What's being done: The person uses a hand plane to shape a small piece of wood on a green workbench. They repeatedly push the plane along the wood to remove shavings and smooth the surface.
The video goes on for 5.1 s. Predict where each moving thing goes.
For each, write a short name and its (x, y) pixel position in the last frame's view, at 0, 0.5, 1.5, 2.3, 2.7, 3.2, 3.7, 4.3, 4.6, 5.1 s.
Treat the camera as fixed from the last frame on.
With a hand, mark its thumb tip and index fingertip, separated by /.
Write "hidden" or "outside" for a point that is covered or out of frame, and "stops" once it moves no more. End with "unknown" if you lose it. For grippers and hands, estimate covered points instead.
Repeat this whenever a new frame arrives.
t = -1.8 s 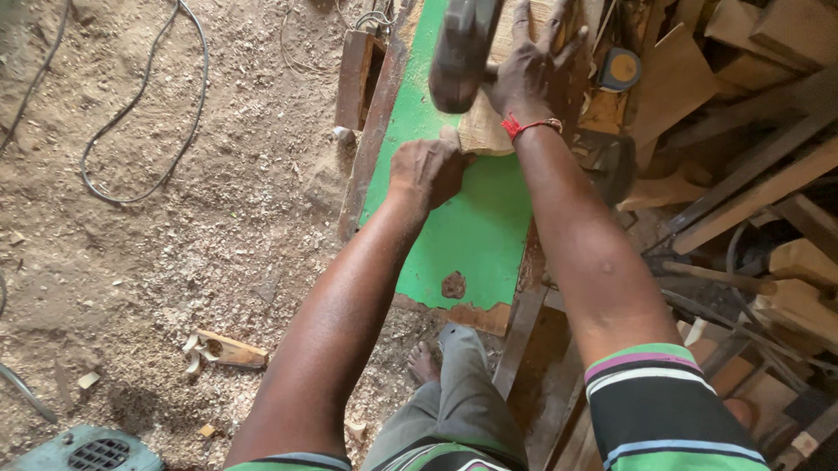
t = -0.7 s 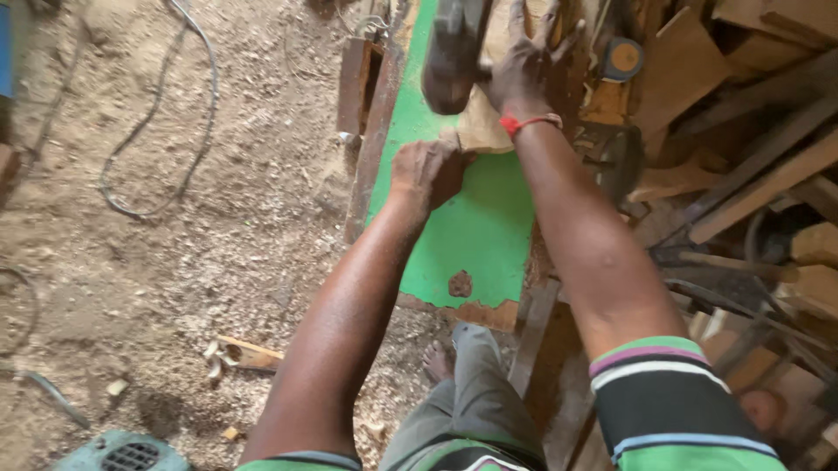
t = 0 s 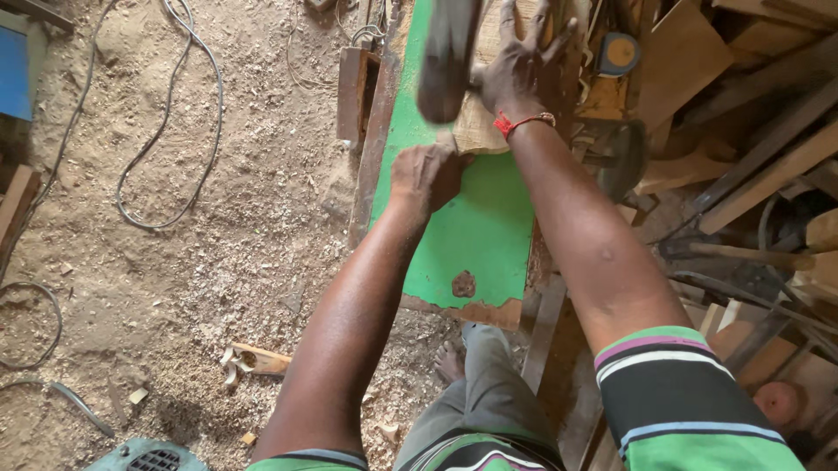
left hand: (471, 157)/(441, 152) (471, 160)/(443, 170) (469, 163)/(442, 167) (470, 162)/(448, 156) (455, 168)/(437, 161) (419, 111)/(399, 109) (416, 113)/(394, 106) (421, 111)/(388, 109) (414, 111)/(390, 102) (423, 106)/(397, 103)
right hand: (467, 65)/outside (465, 67)/outside (457, 57)/outside (462, 62)/outside (457, 75)/(508, 6) (465, 63)/outside (498, 55)/outside (508, 67)/(533, 29) (503, 61)/outside (501, 54)/outside

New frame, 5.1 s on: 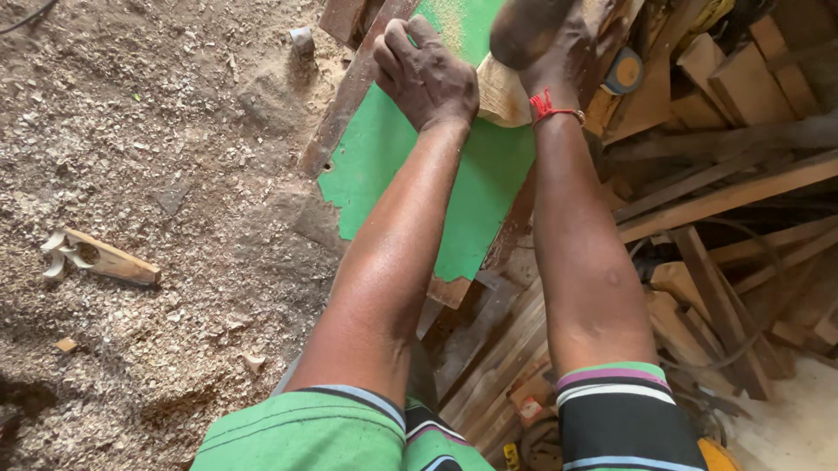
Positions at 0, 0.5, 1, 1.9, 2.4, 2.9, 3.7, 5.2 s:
pale curved wooden piece: (550, 50) (550, 52) (548, 52) (547, 54) (547, 56) (547, 57) (544, 58) (536, 66)
left hand: (445, 47)/(417, 28) (448, 62)/(447, 55) (450, 52)/(446, 50) (448, 56)/(446, 49) (447, 55)/(446, 49) (453, 49)/(446, 51) (443, 51)/(446, 50) (434, 73)/(434, 72)
right hand: (535, 27)/outside (541, 48)/(571, 15) (535, 46)/(572, 15) (542, 45)/(568, 18) (543, 58)/(565, 22) (538, 48)/(561, 19) (543, 40)/(562, 10) (515, 38)/(560, 36)

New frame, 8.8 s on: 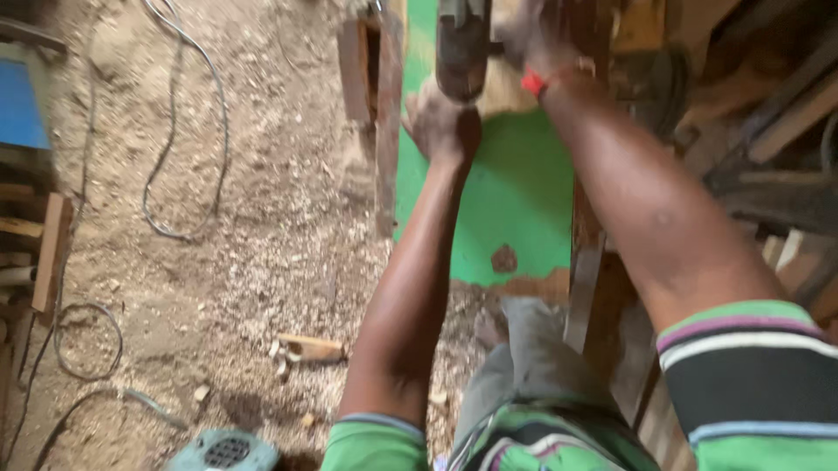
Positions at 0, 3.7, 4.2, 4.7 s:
pale curved wooden piece: (537, 29) (549, 19) stops
left hand: (459, 86)/(454, 81) (475, 110)/(470, 107) (491, 108)/(473, 107) (493, 108)/(473, 104)

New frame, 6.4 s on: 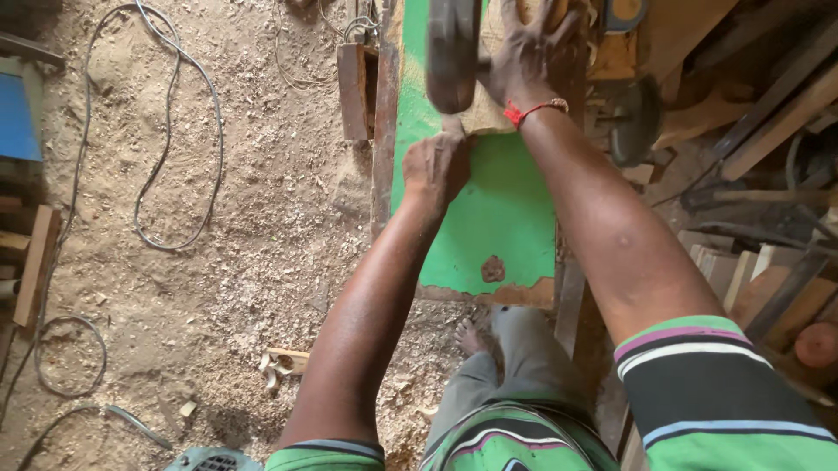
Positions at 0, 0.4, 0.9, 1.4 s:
right hand: (470, 61)/outside (470, 63)/outside (464, 59)/(498, 2) (463, 63)/outside

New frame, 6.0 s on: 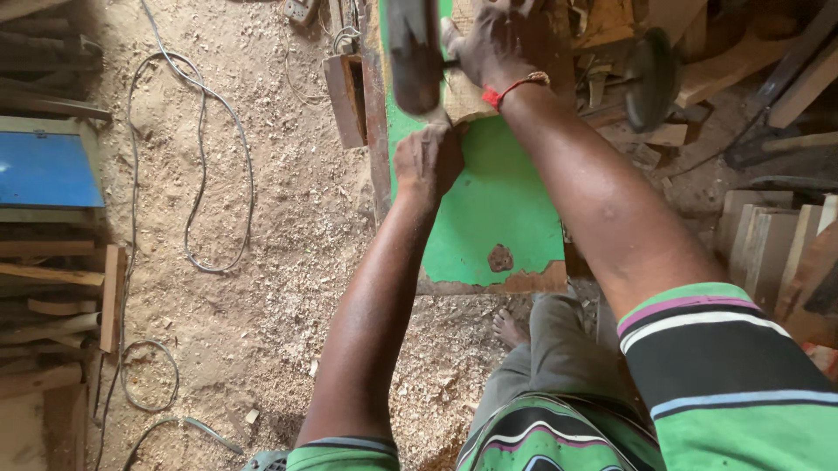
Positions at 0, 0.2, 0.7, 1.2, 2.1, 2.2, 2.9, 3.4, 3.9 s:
pale curved wooden piece: (498, 37) (498, 37) (497, 36) (503, 16) (514, 4) stops
left hand: (465, 128)/(444, 147) (464, 126)/(446, 140) (463, 125)/(442, 144) (473, 122)/(459, 139) (468, 118)/(462, 113) (468, 119)/(461, 114) (471, 117)/(466, 121) (466, 117)/(458, 117) (483, 112)/(470, 126)

